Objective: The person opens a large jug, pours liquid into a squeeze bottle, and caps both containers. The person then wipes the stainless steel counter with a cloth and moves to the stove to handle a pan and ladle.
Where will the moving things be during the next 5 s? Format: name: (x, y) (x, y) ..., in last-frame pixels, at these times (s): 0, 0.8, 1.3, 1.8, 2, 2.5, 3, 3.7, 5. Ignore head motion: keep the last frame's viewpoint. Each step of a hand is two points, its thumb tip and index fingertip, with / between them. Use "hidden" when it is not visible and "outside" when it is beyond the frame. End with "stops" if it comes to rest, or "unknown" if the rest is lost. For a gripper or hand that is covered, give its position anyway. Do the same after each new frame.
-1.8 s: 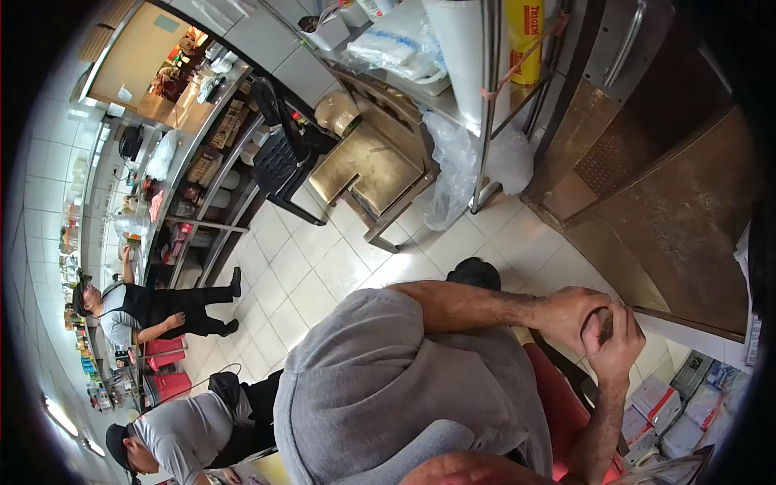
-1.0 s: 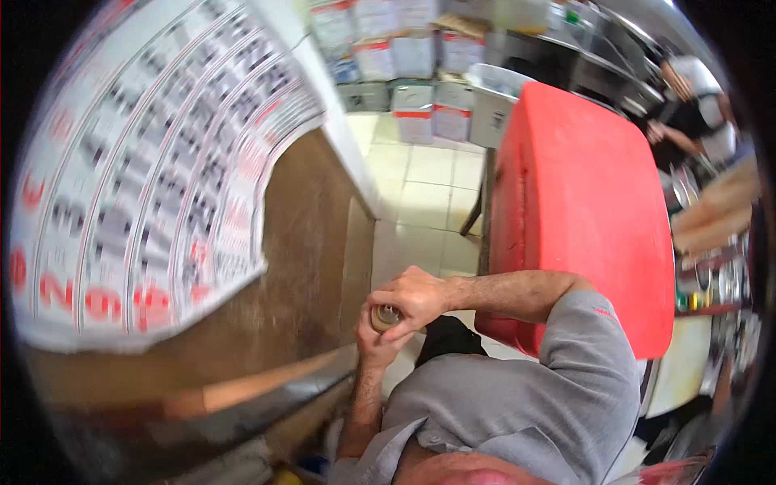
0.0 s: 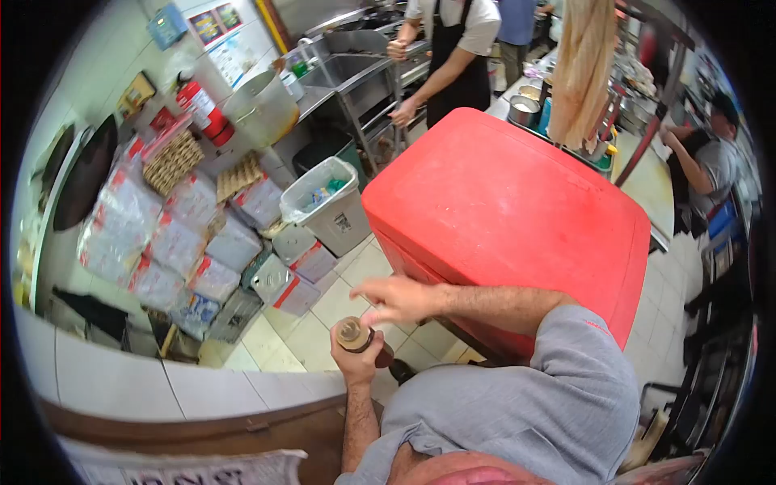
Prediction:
squeeze bottle of dark sauce: (359, 339) (323, 236) (335, 196) (371, 156) (392, 141) (421, 129) (450, 101) (490, 93) (576, 127)
left hand: (379, 334)/(353, 322) (321, 206)/(312, 192) (326, 175)/(325, 157) (369, 143)/(374, 126) (391, 129)/(398, 113) (417, 106)/(425, 94) (441, 67)/(442, 60) (484, 59)/(488, 53) (520, 61)/(530, 59)
right hand: (365, 327)/(356, 297) (407, 174)/(417, 158) (480, 151)/(495, 140) (519, 172)/(539, 167) (518, 173)/(538, 169) (485, 159)/(504, 152) (510, 174)/(532, 177) (527, 74)/(539, 65) (548, 54)/(560, 52)

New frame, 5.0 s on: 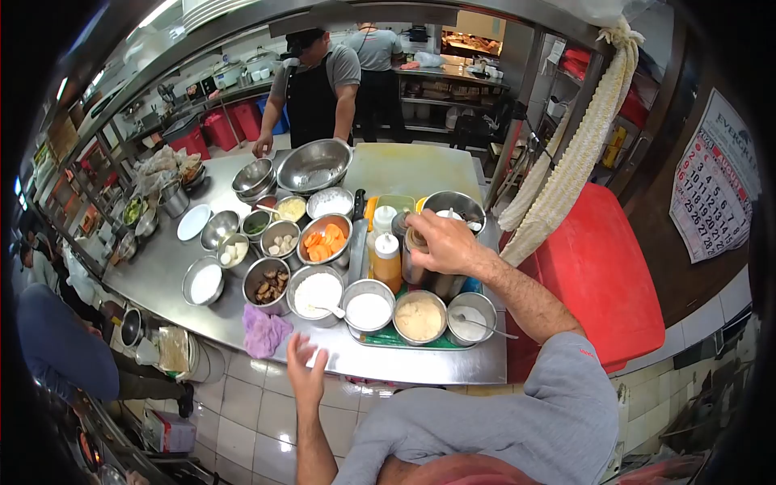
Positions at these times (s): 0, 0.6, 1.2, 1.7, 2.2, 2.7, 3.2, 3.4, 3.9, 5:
squeeze bottle of dark sauce: (416, 251) (416, 269) (457, 265) stops
purple cloth: (264, 330) (264, 330) (253, 324) (240, 320) (186, 309) (165, 267) (155, 264) (130, 273) (147, 262) (198, 342)
left hand: (325, 353)/(297, 333) (296, 399)/(284, 393) (218, 430)/(212, 423) (203, 418)/(201, 414) (173, 318)/(168, 315) (136, 301)/(148, 297) (120, 360)/(126, 362) (125, 351)/(130, 353) (126, 313)/(128, 311) (164, 359)/(160, 350)
right hand: (418, 252)/(411, 221) (420, 259)/(418, 251) (228, 369)/(223, 348) (216, 345)/(208, 331) (169, 303)/(172, 300) (141, 270)/(145, 260) (138, 276)/(142, 261) (118, 282)/(120, 277) (139, 272)/(141, 261) (180, 333)/(189, 324)

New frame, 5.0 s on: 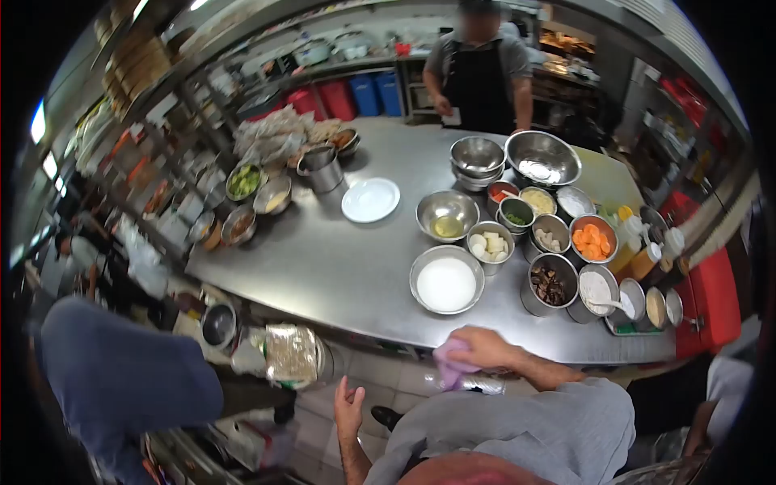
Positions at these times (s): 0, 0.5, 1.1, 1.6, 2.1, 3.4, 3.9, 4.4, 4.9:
purple cloth: (453, 361) (524, 326) (502, 316) stops
left hand: (362, 389)/(345, 376) (399, 425)/(379, 416) outside outside outside outside outside outside outside
right hand: (451, 357)/(452, 341) (482, 350)/(477, 333) (474, 351)/(471, 344) (427, 402)/(417, 395) (433, 411)/(420, 397) (397, 436)/(382, 425) (415, 446)/(404, 436) (406, 419)/(400, 410) (374, 413)/(369, 406)

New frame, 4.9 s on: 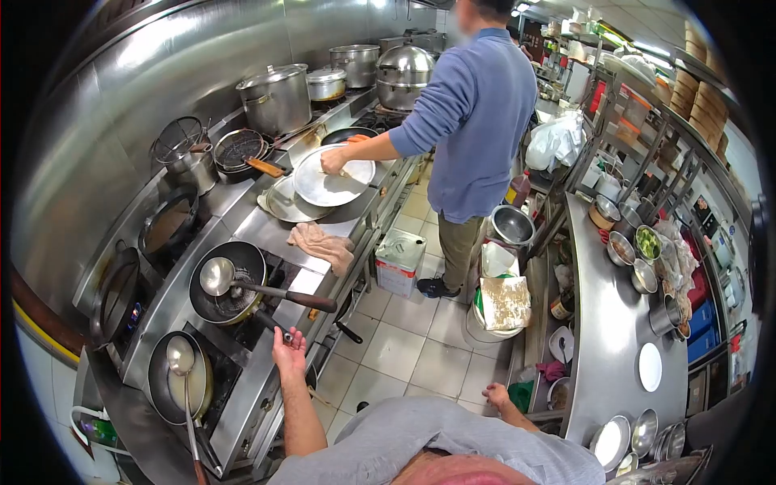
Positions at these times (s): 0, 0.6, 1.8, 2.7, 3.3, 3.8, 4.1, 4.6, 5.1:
steel ladle with dark handle: (263, 289) (263, 289) (263, 289) (263, 289) (263, 289) (263, 288) (260, 296) (282, 267) (297, 260)
left hand: (273, 328)/(286, 331) (275, 321)/(281, 328) (134, 473)/(103, 471) (196, 308)/(193, 264) (289, 310)/(275, 304) (275, 319)/(277, 321) (263, 317)/(269, 324) (255, 316)/(260, 321) (266, 334)/(260, 336)
right hand: (480, 393)/(485, 388) (459, 390)/(464, 388) outside/(623, 460) (584, 324)/(588, 266) (432, 285)/(431, 280) (309, 298)/(313, 290) (293, 325)/(294, 317) (332, 329)/(324, 310) (331, 307)/(328, 298)

